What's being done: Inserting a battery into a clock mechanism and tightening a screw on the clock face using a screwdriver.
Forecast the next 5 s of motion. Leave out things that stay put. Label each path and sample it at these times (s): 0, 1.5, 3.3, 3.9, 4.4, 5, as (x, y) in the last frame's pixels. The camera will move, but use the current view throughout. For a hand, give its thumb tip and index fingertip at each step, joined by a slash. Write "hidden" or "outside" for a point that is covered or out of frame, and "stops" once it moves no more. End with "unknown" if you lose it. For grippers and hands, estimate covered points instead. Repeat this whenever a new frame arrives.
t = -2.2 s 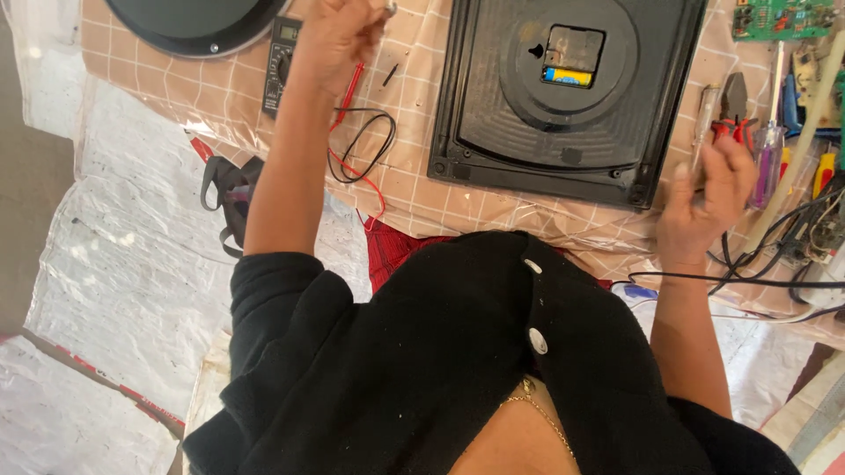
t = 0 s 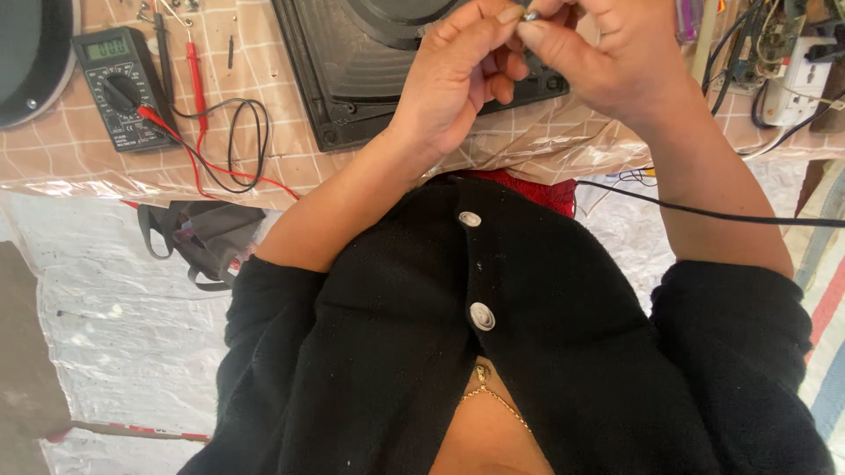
brown-framed wall clock: (409, 33) (410, 12) hidden (146, 24) outside outside
small silver screw: (529, 16) outside hidden hidden hidden outside
left hand: (510, 20)/(517, 27) (275, 11)/(265, 8) unknown
right hand: (532, 19)/(548, 21) outside outside outside outside outside

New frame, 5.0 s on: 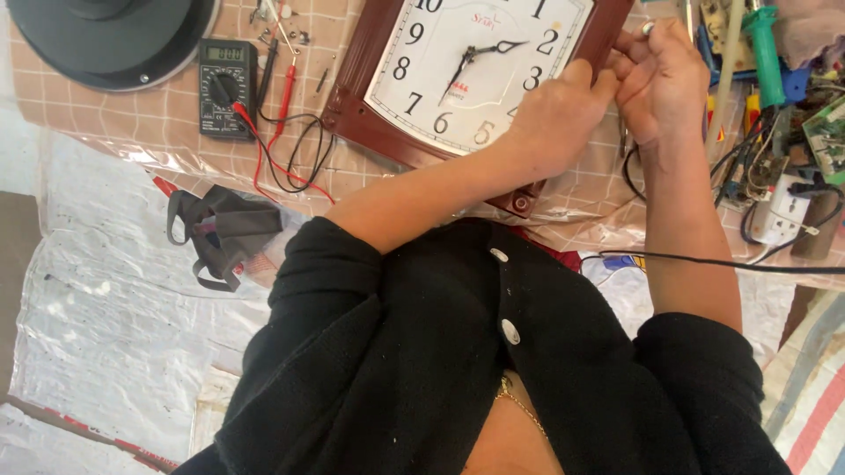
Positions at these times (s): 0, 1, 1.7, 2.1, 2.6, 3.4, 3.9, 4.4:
brown-framed wall clock: (473, 55) (468, 58) (463, 46) (466, 54) (465, 97) (475, 90) stops
small silver screw: (647, 28) hidden hidden hidden hidden (382, 128) (391, 141) (392, 138)
left hand: (577, 100)/(595, 82) (363, 29)/(371, 20) (307, 41)/(288, 16) (143, 152)/(149, 126) (361, 157)/(360, 138) (367, 151)/(385, 145) stops
right hand: (653, 26)/(654, 42) outside outside unknown

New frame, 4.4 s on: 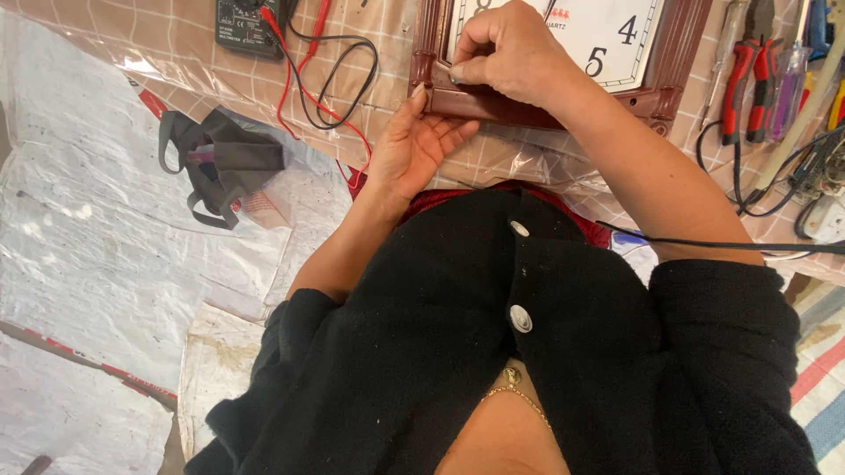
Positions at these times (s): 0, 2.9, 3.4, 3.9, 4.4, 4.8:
brown-framed wall clock: (568, 26) (575, 56) (548, 57) (524, 57) (519, 54) (520, 48)
clear screwdriver with brass cap: (723, 59) hidden (531, 87) (524, 90) (521, 90) (515, 93)
small silver screw: (453, 78) (487, 104) stops
left hand: (421, 92)/(439, 85) (462, 106)/(464, 108) (464, 107)/(469, 107) stops

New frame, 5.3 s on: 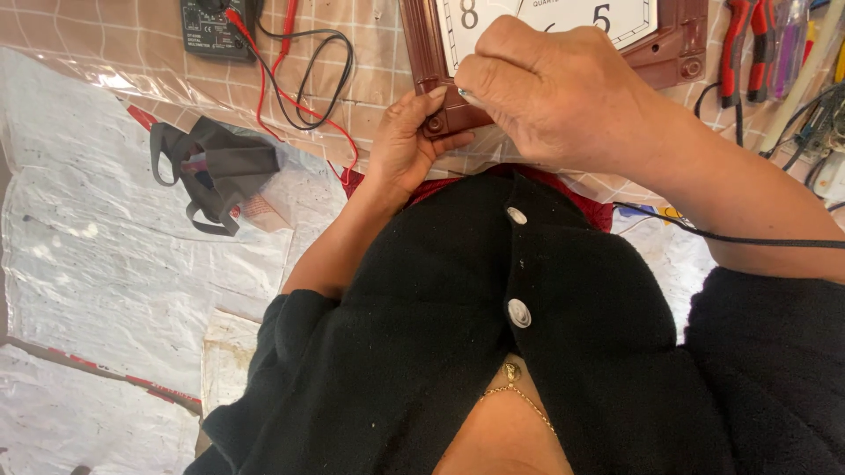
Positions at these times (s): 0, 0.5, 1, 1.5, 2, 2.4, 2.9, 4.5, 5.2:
brown-framed wall clock: (548, 20) (547, 17) (467, 34) (454, 34) (454, 32) (447, 27) (447, 29) outside outside
clear screwdriver with brass cap: (473, 92) hidden hidden hidden hidden (477, 75) (473, 74) hidden (704, 10)
small silver screw: (461, 91) (461, 90) (460, 90) (450, 93) (456, 88) (457, 88) (455, 87) (420, 50) (420, 50)
left hand: (440, 95)/(448, 86) (440, 94)/(446, 89) (445, 97)/(447, 88) (450, 94)/(444, 89) (450, 95)/(445, 90) (452, 94)/(446, 88) (449, 94)/(444, 89) (442, 89)/(432, 85) (403, 45)/(391, 45)
right hand: (484, 70)/(471, 77) (477, 71)/(492, 74) (457, 56)/(521, 58) (452, 59)/(512, 63) (463, 49)/(515, 55) (482, 62)/(480, 58) (486, 53)/(494, 61) outside (653, 25)/(680, 22)

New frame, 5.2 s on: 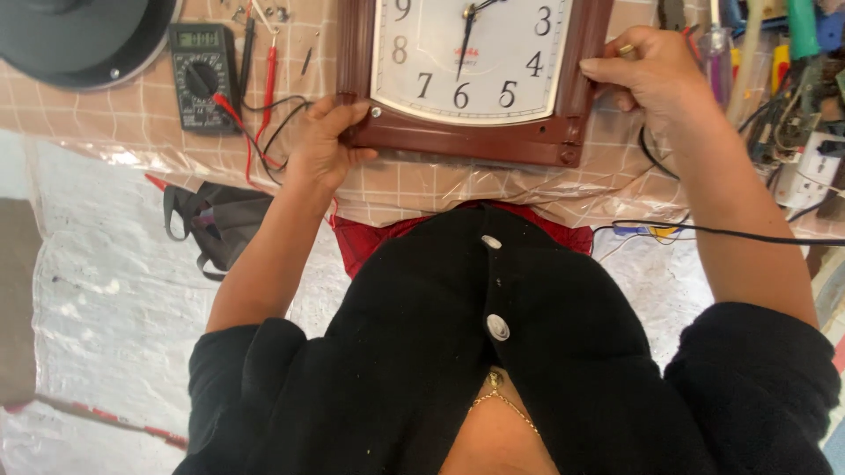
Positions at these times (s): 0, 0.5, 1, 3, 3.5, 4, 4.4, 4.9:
brown-framed wall clock: (470, 33) (465, 65) (461, 58) (465, 71) stops
clear screwdriver with brass cap: (626, 51) (661, 40) (703, 26) (641, 127) (642, 125) (647, 126) (625, 111) (629, 110)
small silver screw: hidden hidden hidden hidden hidden hidden (525, 93) (580, 89)
left hand: (363, 105)/(353, 106) (368, 112)/(359, 107) (370, 114)/(355, 105) (183, 47)/(182, 49) unknown

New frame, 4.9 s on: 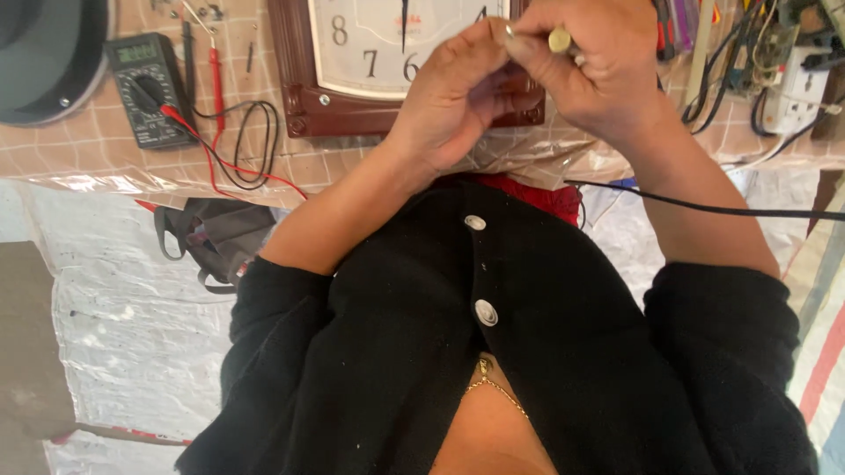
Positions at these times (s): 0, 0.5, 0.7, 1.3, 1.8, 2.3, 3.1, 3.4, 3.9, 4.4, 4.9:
clear screwdriver with brass cap: (565, 45) (572, 51) (558, 63) (564, 78) (540, 85) (526, 89) (525, 84) (530, 104) (532, 108) (609, 22) (545, 51)
small silver screw: (508, 30) (515, 53) (514, 54) (526, 75) (506, 86) (497, 87) stops
left hand: (506, 45)/(512, 48) (507, 44)/(518, 53) (500, 51)/(506, 66) (478, 171)/(498, 156) (461, 142)/(468, 144) (467, 128)/(497, 119) (468, 125)/(473, 135) (467, 127)/(481, 128) (470, 124)/(492, 116) (466, 125)/(467, 141) (468, 124)/(493, 116)
right hand: (507, 31)/(516, 42) (511, 59)/(516, 60) (505, 58)/(512, 53) (527, 81)/(535, 76) (508, 87)/(512, 81) (506, 89)/(504, 81) (510, 93)/(503, 78) (524, 100)/(502, 83) (527, 110)/(504, 84) (569, 39)/(555, 4) (511, 55)/(525, 50)

